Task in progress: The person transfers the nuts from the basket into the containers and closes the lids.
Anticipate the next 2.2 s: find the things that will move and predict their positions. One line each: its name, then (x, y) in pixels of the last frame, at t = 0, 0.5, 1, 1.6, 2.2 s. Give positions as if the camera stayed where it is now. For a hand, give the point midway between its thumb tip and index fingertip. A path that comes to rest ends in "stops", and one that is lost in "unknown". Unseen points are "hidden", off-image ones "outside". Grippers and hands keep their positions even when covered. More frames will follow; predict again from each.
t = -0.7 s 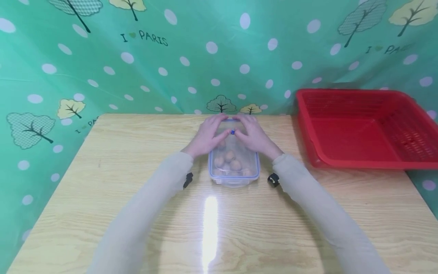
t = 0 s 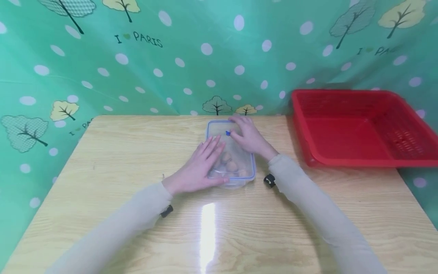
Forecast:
right hand: (227, 124) (227, 123) (226, 153) unknown

